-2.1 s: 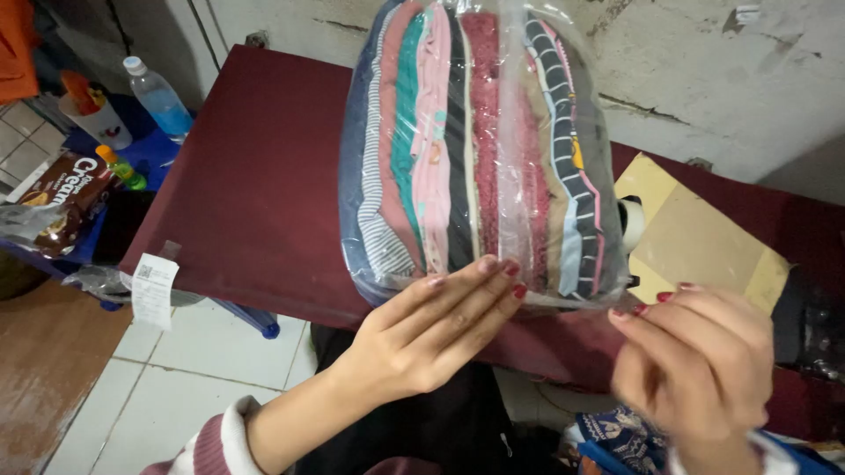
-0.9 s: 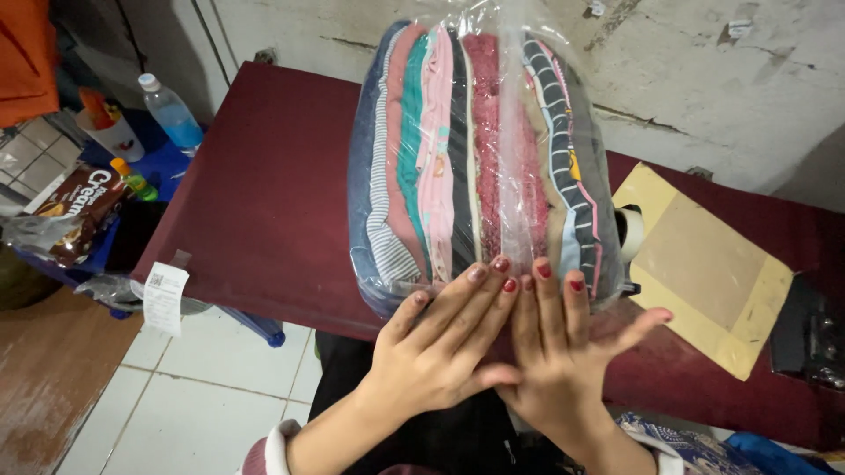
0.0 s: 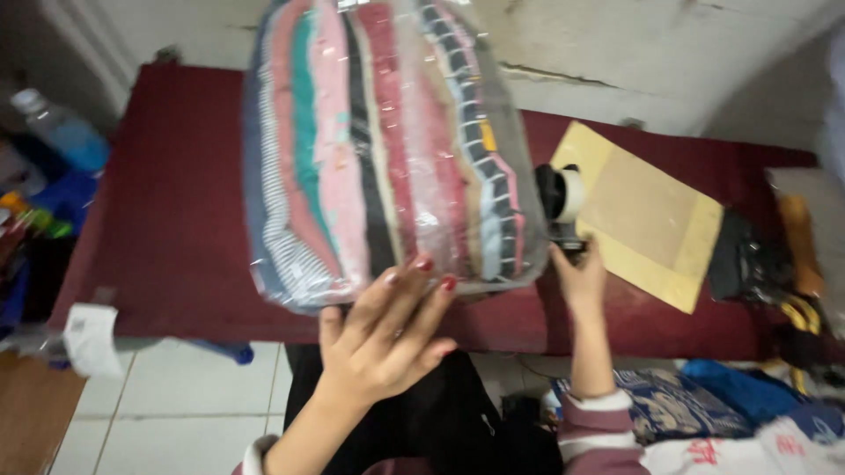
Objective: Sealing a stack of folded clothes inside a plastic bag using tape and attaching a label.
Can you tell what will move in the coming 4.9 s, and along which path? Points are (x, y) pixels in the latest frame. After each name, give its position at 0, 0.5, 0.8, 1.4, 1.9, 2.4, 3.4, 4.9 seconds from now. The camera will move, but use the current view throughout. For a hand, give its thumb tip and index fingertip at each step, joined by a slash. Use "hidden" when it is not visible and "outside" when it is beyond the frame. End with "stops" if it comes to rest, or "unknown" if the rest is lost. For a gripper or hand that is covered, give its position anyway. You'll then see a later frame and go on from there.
clear plastic bag of folded clothes: (389, 152) (421, 146) (410, 153) (419, 159) (398, 160) (364, 161) (333, 150) (323, 165)
strip of clear tape: hidden hidden hidden (558, 273) (547, 315) (448, 334) hidden hidden
left hand: (451, 340)/(442, 278) (450, 335)/(435, 276) (416, 357)/(403, 295) (409, 343)/(415, 317) (447, 333)/(450, 294) (421, 335)/(420, 314) (429, 345)/(448, 282) (384, 224)/(332, 136)
right hand: (554, 245)/(603, 226) (586, 239)/(578, 243) (588, 267)/(582, 263) (552, 280)/(546, 277) (565, 317)/(557, 309) (470, 314)/(533, 271) (483, 340)/(484, 273) (423, 211)/(438, 130)

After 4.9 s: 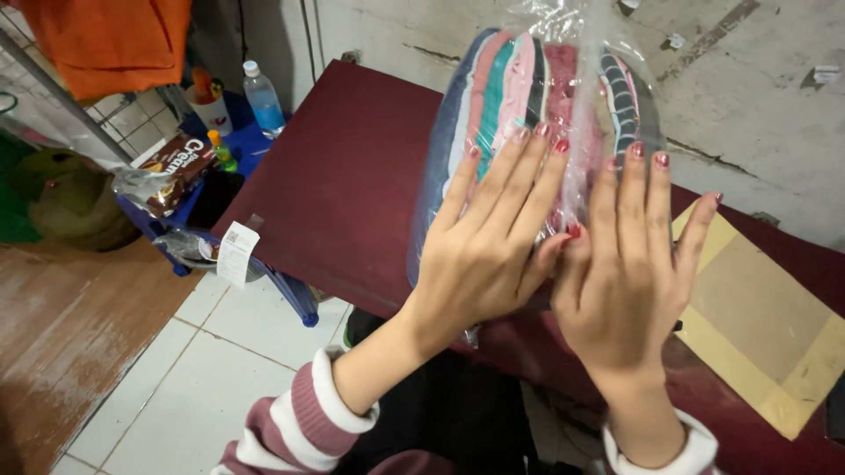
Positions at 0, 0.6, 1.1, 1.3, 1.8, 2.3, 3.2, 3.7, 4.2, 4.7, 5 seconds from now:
strip of clear tape: hidden hidden hidden hidden hidden hidden (654, 379) (610, 402) (565, 336) (522, 239) (519, 235)
left hand: (560, 224)/(545, 148) (484, 216)/(495, 151) (421, 249)/(417, 161) (417, 259)/(414, 187) (418, 284)/(402, 245) (541, 373)/(552, 348) (612, 311)/(637, 343) (618, 366)/(609, 366) (496, 301)/(499, 281) (457, 222)/(450, 201) (457, 219)/(450, 199)
right hand: (590, 224)/(617, 165) (658, 246)/(677, 169) (701, 299)/(700, 206) (591, 267)/(627, 256) (556, 295)/(547, 288) (646, 309)/(680, 308) (663, 430)/(656, 419) (614, 447)/(603, 439) (640, 368)/(658, 329) (616, 268)/(645, 220) (598, 262)/(638, 218)

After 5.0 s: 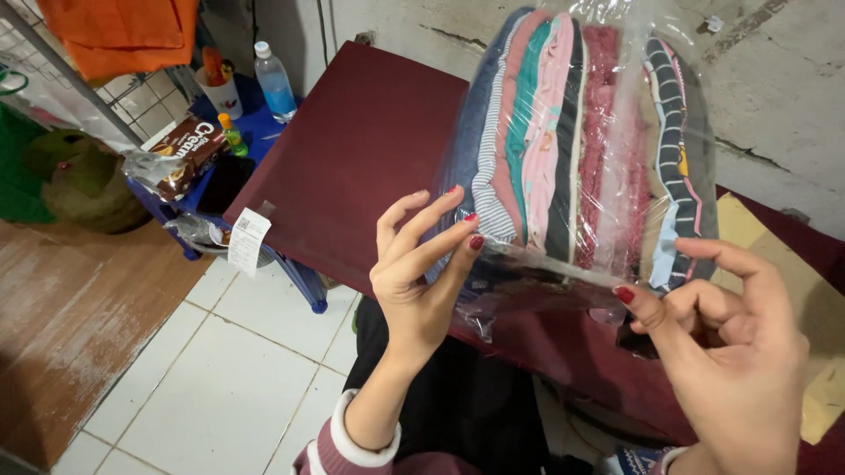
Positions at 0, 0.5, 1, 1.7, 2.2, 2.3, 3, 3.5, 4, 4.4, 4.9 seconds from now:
clear plastic bag of folded clothes: (584, 161) (584, 161) (576, 159) (580, 161) (592, 176) (583, 178) (571, 176) (567, 160) (562, 175) (557, 171) (577, 167)
strip of clear tape: hidden hidden hidden hidden hidden hidden (652, 362) (679, 374) (648, 317) hidden hidden
left hand: (480, 242)/(474, 222) (394, 278)/(401, 209) (504, 233)/(509, 186) (528, 277)/(520, 213) (498, 264)/(456, 189) (485, 282)/(437, 203) (607, 394)/(637, 381) (581, 297)/(598, 258) (573, 303)/(592, 259) (630, 347)/(657, 302) (634, 352)/(611, 283)
right hand: (640, 295)/(687, 248) (754, 390)/(719, 356) (486, 333)/(540, 235) (710, 333)/(745, 322) (690, 355)/(684, 350) (694, 355)/(691, 348) (658, 372)/(654, 372) (700, 362)/(743, 311) (679, 333)/(704, 233) (678, 310)/(716, 206) (797, 99)/(731, 93)

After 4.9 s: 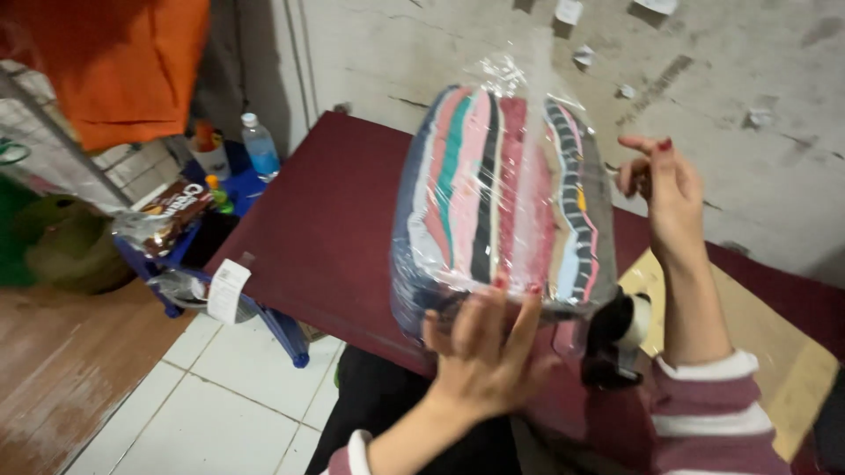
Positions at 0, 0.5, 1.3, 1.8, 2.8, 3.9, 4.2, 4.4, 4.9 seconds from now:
clear plastic bag of folded clothes: (504, 205) (509, 209) (500, 264) (467, 195) (455, 203) (460, 204) (460, 198) stops
left hand: (560, 357)/(532, 297) (582, 332)/(609, 304) (519, 389)/(443, 391) (375, 209)/(359, 165) (425, 290)/(459, 274) (446, 299)/(346, 190) (447, 295)/(455, 262) (442, 311)/(457, 256) (425, 290)/(439, 273)
right hand: (662, 148)/(622, 145) (598, 128)/(573, 121) (662, 226)/(651, 202) (573, 246)/(573, 199) (576, 230)/(534, 205) (462, 395)/(407, 262) (462, 336)/(443, 296) (476, 305)/(459, 274) (474, 288)/(456, 282)

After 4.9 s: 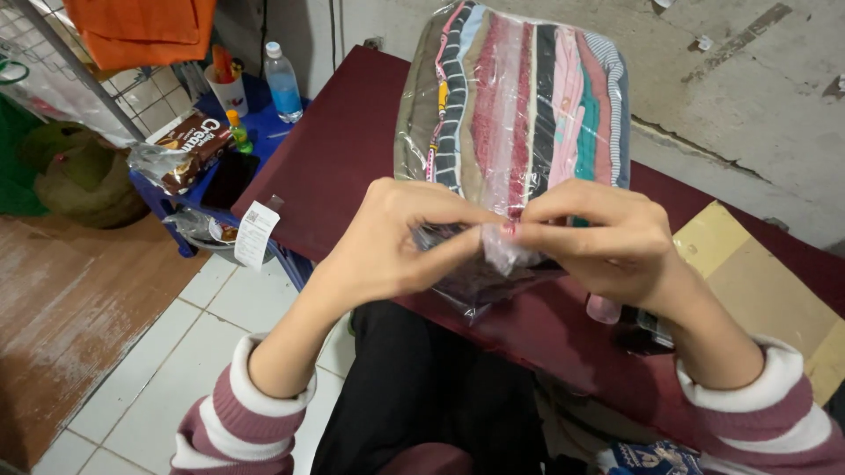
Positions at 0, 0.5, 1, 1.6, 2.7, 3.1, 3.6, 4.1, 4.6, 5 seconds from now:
clear plastic bag of folded clothes: (512, 139) (522, 142) (512, 145) (514, 143) (509, 154) (517, 140) (520, 144) (519, 149) (571, 153) (529, 152)
left hand: (480, 237)/(496, 220) (489, 291)/(501, 236) (478, 232)/(477, 178) (479, 239)/(476, 185) (474, 286)/(464, 273) (477, 265)/(495, 235) (465, 275)/(482, 262) (460, 273)/(480, 271) (556, 279)/(589, 267) (520, 285)/(523, 263)
right hand: (531, 240)/(515, 231) (544, 240)/(510, 231) (526, 248)/(514, 234) (513, 267)/(517, 217) (501, 307)/(512, 283) (512, 259)/(524, 233) (523, 274)/(524, 257) (556, 306)/(550, 285) (641, 275)/(663, 270) (562, 280)/(590, 266)

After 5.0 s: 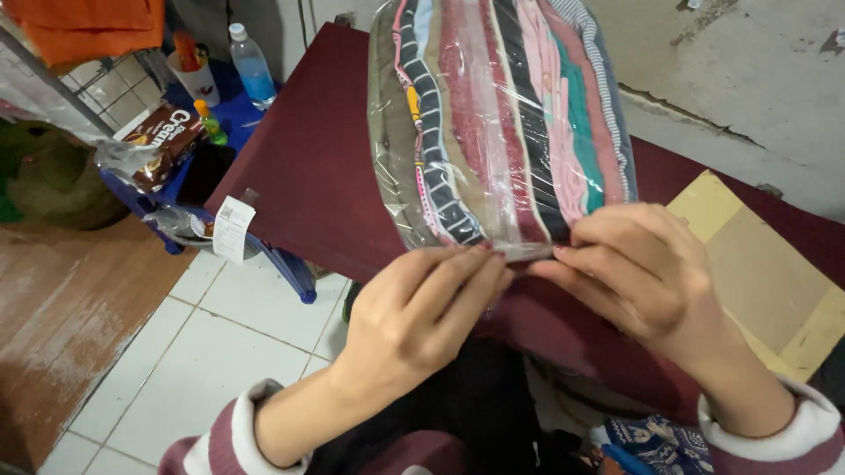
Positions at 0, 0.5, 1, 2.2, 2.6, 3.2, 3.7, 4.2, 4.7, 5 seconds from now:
clear plastic bag of folded clothes: (499, 132) (489, 124) (495, 132) (491, 141) (492, 147) (491, 150) (502, 156) (488, 161) stops
left hand: (493, 279)/(495, 255) (469, 255)/(475, 242) (465, 255)/(480, 233) (442, 258)/(449, 249) (467, 299)/(484, 277) (513, 318)/(502, 257) (513, 314)/(517, 265) (498, 315)/(501, 268) (510, 322)/(511, 292) (523, 328)/(521, 281)
right hand: (541, 268)/(569, 253) (520, 246)/(529, 224) (515, 254)/(515, 219) (514, 263)/(511, 243) (514, 279)/(514, 261) (557, 276)/(559, 260) (598, 284)/(617, 285) (587, 301)/(595, 271) (602, 289)/(597, 284) (596, 301)/(602, 284)

